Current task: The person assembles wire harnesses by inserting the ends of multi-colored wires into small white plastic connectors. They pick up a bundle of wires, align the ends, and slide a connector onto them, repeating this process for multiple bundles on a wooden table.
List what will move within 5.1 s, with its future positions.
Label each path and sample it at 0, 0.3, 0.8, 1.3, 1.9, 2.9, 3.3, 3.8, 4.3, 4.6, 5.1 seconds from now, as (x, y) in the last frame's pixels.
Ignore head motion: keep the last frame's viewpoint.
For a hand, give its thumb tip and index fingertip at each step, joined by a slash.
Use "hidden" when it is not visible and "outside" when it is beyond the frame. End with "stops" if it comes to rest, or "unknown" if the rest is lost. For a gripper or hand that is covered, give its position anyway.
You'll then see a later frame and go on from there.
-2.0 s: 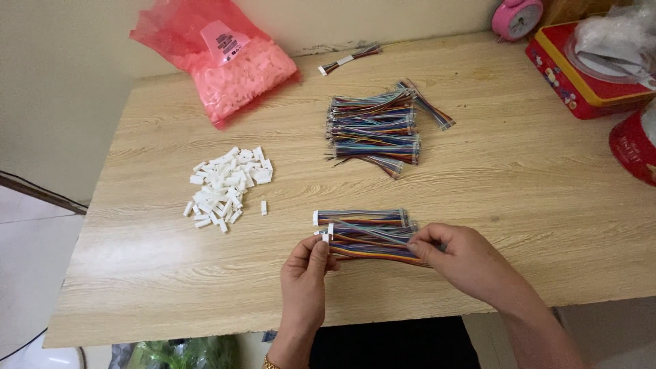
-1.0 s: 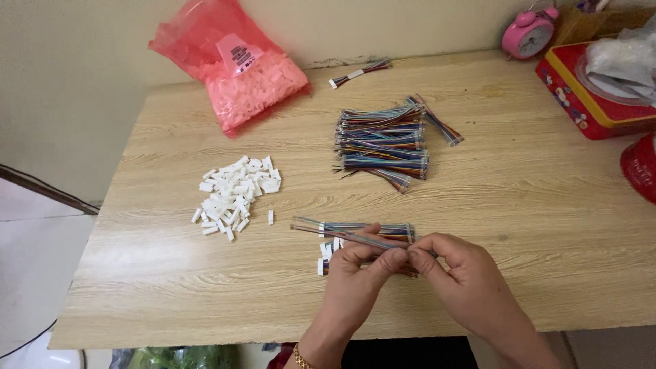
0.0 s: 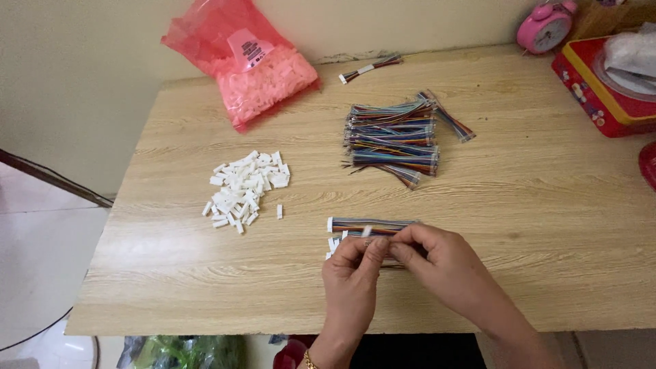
multicolored wire harness with white connector: (395, 246) (396, 249) (397, 250) (400, 253) (424, 264) (405, 256) (405, 259) (417, 276) stops
left hand: (380, 243)/(386, 246) (382, 245)/(386, 248) (382, 243)/(388, 249) (380, 242)/(383, 246) (379, 247)/(385, 255) (373, 244)/(386, 252) (375, 246)/(382, 249) (369, 257)/(369, 250) (378, 253)/(385, 262) (385, 261)/(389, 241) (389, 266)/(393, 246)
right hand: (394, 247)/(394, 245) (398, 251)/(400, 253) (400, 248)/(398, 253) (402, 250)/(402, 258) (400, 258)/(408, 255) (405, 256)/(408, 262) (398, 256)/(399, 263) (404, 251)/(406, 258) (406, 257)/(410, 262) stops

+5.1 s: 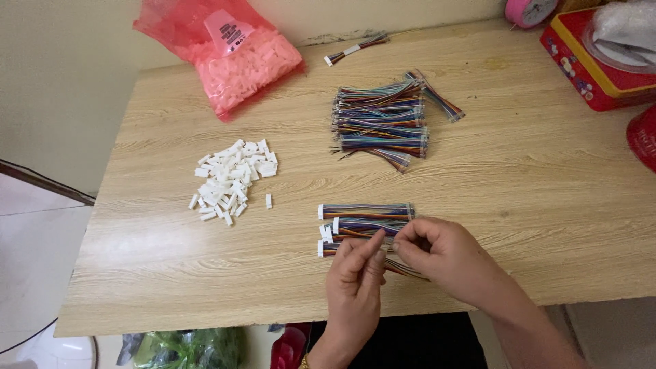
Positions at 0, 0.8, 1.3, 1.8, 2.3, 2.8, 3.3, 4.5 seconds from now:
multicolored wire harness with white connector: (412, 266) (406, 265) (408, 262) (418, 263) (411, 263) (414, 264) (413, 272) (376, 229)
left hand: (382, 255)/(386, 234) (362, 243)/(374, 252) (362, 243)/(378, 252) (367, 247)/(382, 250) (371, 250)/(382, 254) (376, 255)/(382, 256) (376, 255)/(383, 264) (330, 229)/(330, 227)
right hand: (396, 246)/(399, 252) (391, 256)/(404, 262) (391, 255)/(403, 259) (390, 259)/(401, 253) (394, 256)/(405, 261) (397, 263)/(406, 259) (397, 263)/(402, 262) (403, 224)/(406, 213)

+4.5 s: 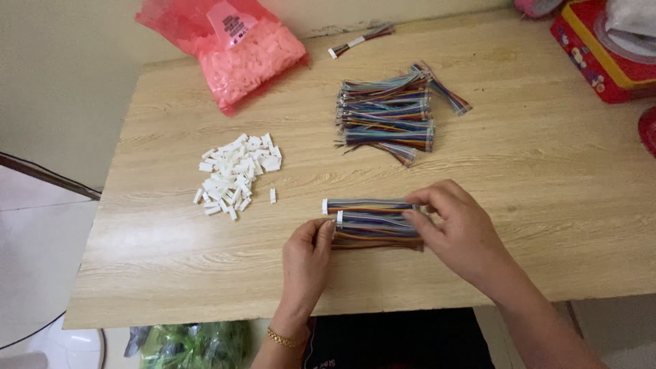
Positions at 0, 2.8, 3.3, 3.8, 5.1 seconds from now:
bundle of multicolored wires: hidden (424, 113) (389, 125) (333, 171) (344, 203)
right hand: (405, 220)/(408, 209) (454, 126)/(457, 120) (423, 142)/(422, 141) (378, 185)/(374, 180) (395, 219)/(393, 206)

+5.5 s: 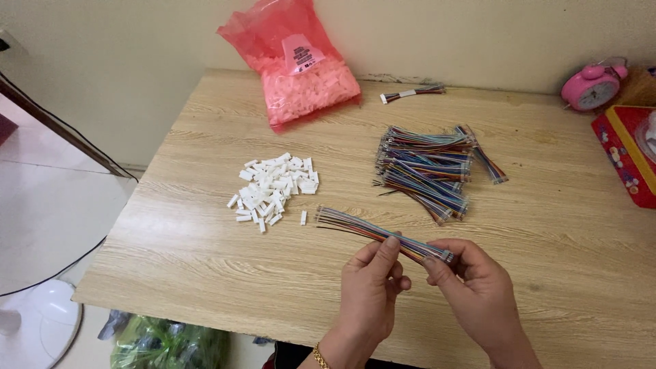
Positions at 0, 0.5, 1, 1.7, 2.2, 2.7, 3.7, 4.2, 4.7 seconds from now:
bundle of multicolored wires: (384, 235) (398, 239) (407, 252) (413, 256) (424, 262) (427, 266) (426, 268) stops
left hand: (393, 239)/(401, 247) (362, 228)/(363, 237) (368, 236)/(371, 244) (384, 250)/(389, 255) (385, 252)/(390, 247) (383, 254)/(390, 251) (386, 251)/(391, 252) (380, 253)/(385, 259) (372, 255)/(381, 256)
right hand: (430, 263)/(430, 249) (446, 265)/(445, 249) (451, 256)/(456, 241) (396, 260)/(390, 258) (400, 262)/(395, 257) (402, 265)/(396, 258) (396, 257)/(396, 259) (394, 264)/(392, 264) (392, 264)/(392, 268)

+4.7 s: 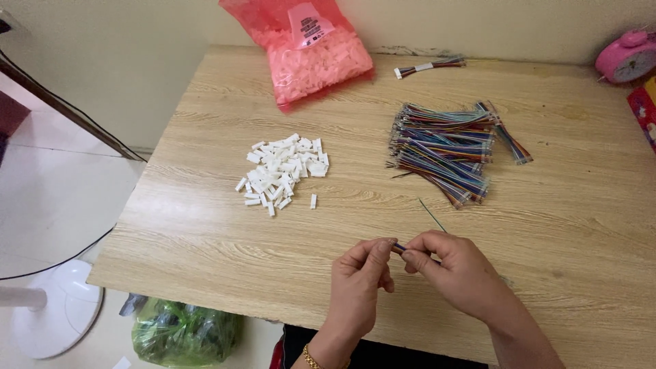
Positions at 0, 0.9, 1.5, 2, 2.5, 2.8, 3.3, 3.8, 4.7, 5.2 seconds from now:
bundle of multicolored wires: (439, 261) (437, 262) (420, 250) (426, 246) (440, 265) (447, 273) (470, 283) (472, 283) (472, 282) (477, 285)
small white plastic connector: (313, 201) (313, 201) (313, 201) (348, 230) (389, 265) (391, 267) (390, 259) (397, 262) stops
left hand: (385, 246)/(395, 246) (384, 246)/(391, 249) (359, 233)/(367, 238) (322, 202)/(318, 200) (394, 270)/(393, 259) (390, 271)/(393, 260) (384, 257)/(391, 235) (389, 261)/(400, 245) (394, 263)/(403, 247) (396, 264)/(404, 248)
right hand: (407, 255)/(407, 259) (406, 259)/(403, 258) (378, 245)/(385, 251) (396, 241)/(395, 250) (406, 260)/(399, 264) (411, 269)/(404, 271) (420, 278)/(423, 284) (417, 278)/(425, 280) (422, 277)/(430, 287) (423, 277)/(428, 280)

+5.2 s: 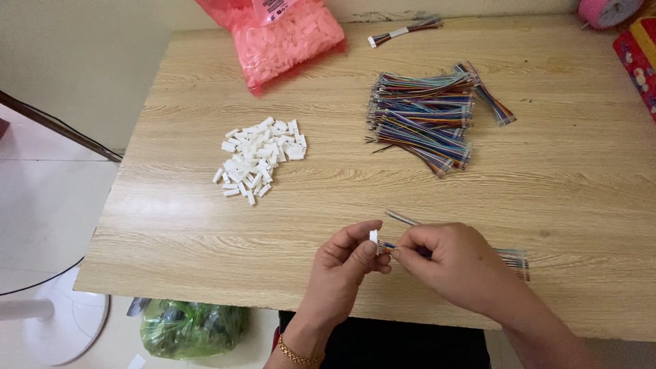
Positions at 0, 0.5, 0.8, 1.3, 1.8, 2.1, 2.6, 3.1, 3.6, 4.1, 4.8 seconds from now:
small white plastic connector: (374, 239) (376, 242) (377, 240) (377, 240) (379, 243) (381, 241) (380, 239) (384, 240) (385, 241) (383, 238) (388, 242)
left hand: (371, 243)/(379, 226) (373, 246)/(381, 228) (374, 245)/(381, 227) (373, 243)/(382, 225) (377, 249)/(383, 230) (379, 247)/(384, 228) (376, 245)/(383, 226) (380, 246)/(388, 228) (384, 247)/(390, 231) (382, 245)/(387, 230) (385, 250)/(392, 234)

